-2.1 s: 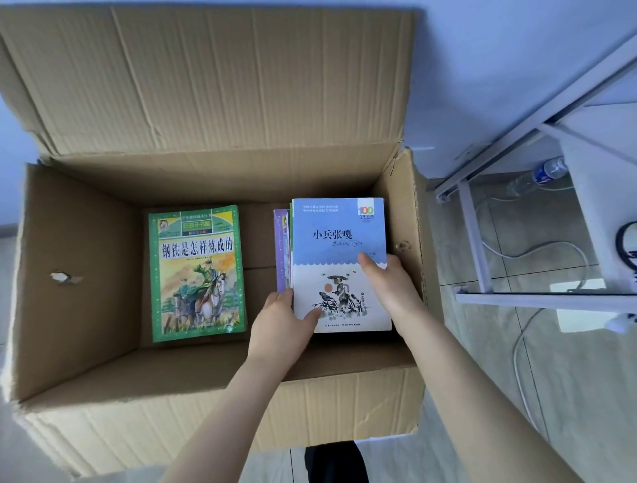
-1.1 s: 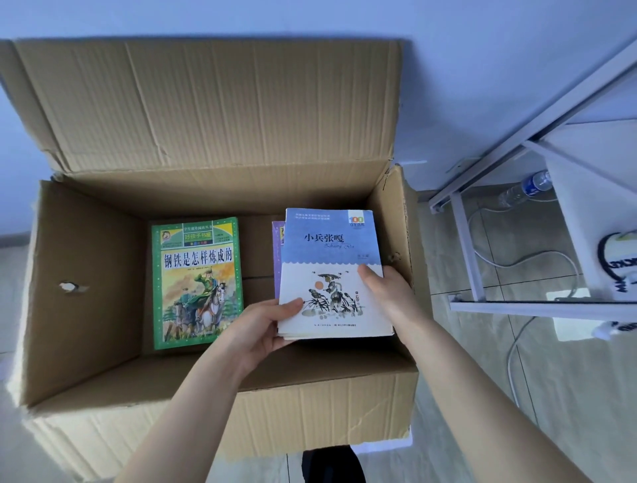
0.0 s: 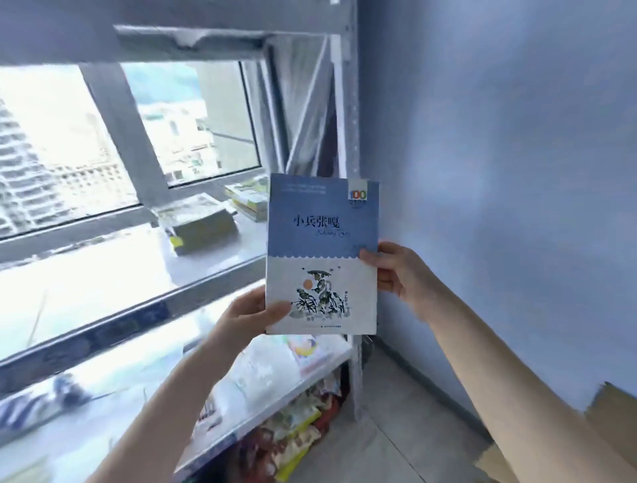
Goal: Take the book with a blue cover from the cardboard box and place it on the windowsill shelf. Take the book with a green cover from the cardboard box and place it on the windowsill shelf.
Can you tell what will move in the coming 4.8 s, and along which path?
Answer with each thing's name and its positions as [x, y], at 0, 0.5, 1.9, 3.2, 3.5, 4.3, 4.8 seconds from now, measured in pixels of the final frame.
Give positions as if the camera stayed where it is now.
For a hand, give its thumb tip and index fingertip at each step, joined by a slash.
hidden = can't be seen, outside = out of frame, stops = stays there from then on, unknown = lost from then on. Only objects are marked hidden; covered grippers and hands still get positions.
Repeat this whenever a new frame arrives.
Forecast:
blue and white book bundle: [322, 255] [111, 205] [86, 242] hidden hidden hidden hidden
left hand: [290, 306]/[295, 296] [106, 262]/[111, 250] [64, 263]/[72, 279] [495, 361]/[476, 307] outside/[608, 388] outside outside
right hand: [357, 257]/[354, 254] [157, 200]/[157, 194] [118, 238]/[122, 242] [501, 292]/[531, 279] outside outside outside

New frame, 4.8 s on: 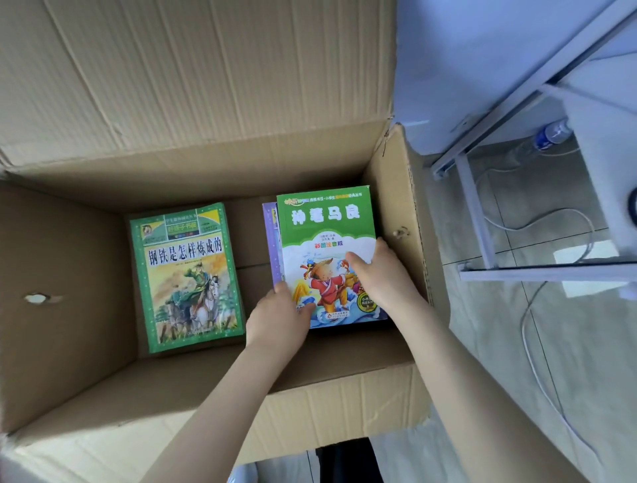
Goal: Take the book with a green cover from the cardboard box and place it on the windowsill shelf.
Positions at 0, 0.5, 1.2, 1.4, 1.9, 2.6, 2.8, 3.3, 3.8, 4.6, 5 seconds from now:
green cartoon-cover book bundle: [329, 257] [327, 260] [319, 259] [316, 257] [289, 258] hidden hidden hidden hidden hidden hidden
left hand: [312, 300]/[285, 294] [307, 298]/[288, 299] [302, 299]/[295, 304] [293, 292]/[293, 297] [258, 331]/[265, 314] unknown
right hand: [347, 250]/[368, 238] [348, 249]/[361, 246] [342, 245]/[350, 251] [348, 237]/[356, 250] [317, 238]/[333, 241] unknown

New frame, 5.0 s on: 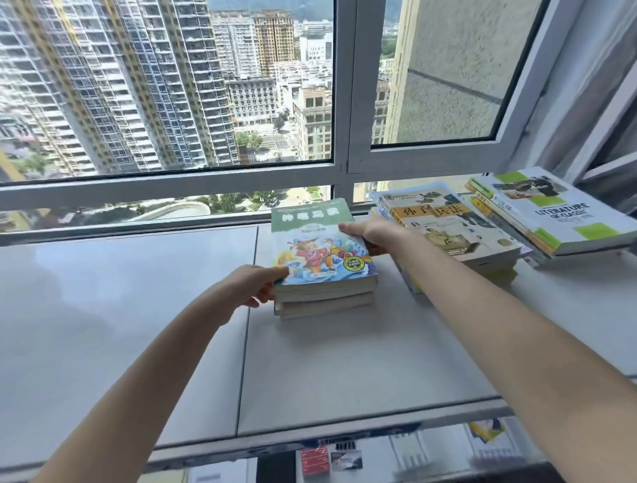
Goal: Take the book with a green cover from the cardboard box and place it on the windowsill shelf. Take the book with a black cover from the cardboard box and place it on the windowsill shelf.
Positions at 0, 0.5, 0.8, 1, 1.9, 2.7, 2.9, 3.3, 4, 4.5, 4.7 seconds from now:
green cartoon-cover book bundle: [320, 249] [328, 288] stops
left hand: [287, 270]/[280, 288] [378, 298]/[340, 241] outside unknown
right hand: [334, 227]/[351, 239] [382, 194]/[395, 188] outside/[607, 219] outside unknown

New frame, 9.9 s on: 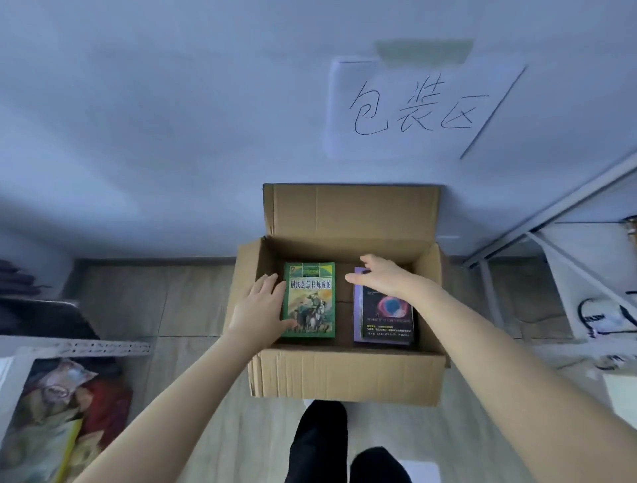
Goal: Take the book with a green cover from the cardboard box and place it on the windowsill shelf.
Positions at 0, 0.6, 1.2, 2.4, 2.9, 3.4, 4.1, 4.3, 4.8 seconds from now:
green book bundle with horse rider cover: [310, 300] [310, 299] [315, 299] [76, 403] hidden hidden hidden hidden hidden
left hand: [298, 317]/[284, 274] [297, 314]/[281, 310] [306, 310]/[294, 306] [60, 476]/[46, 450] unknown
right hand: [344, 277]/[361, 257] [326, 296]/[340, 295] [328, 286]/[338, 296] [102, 357]/[121, 341] unknown

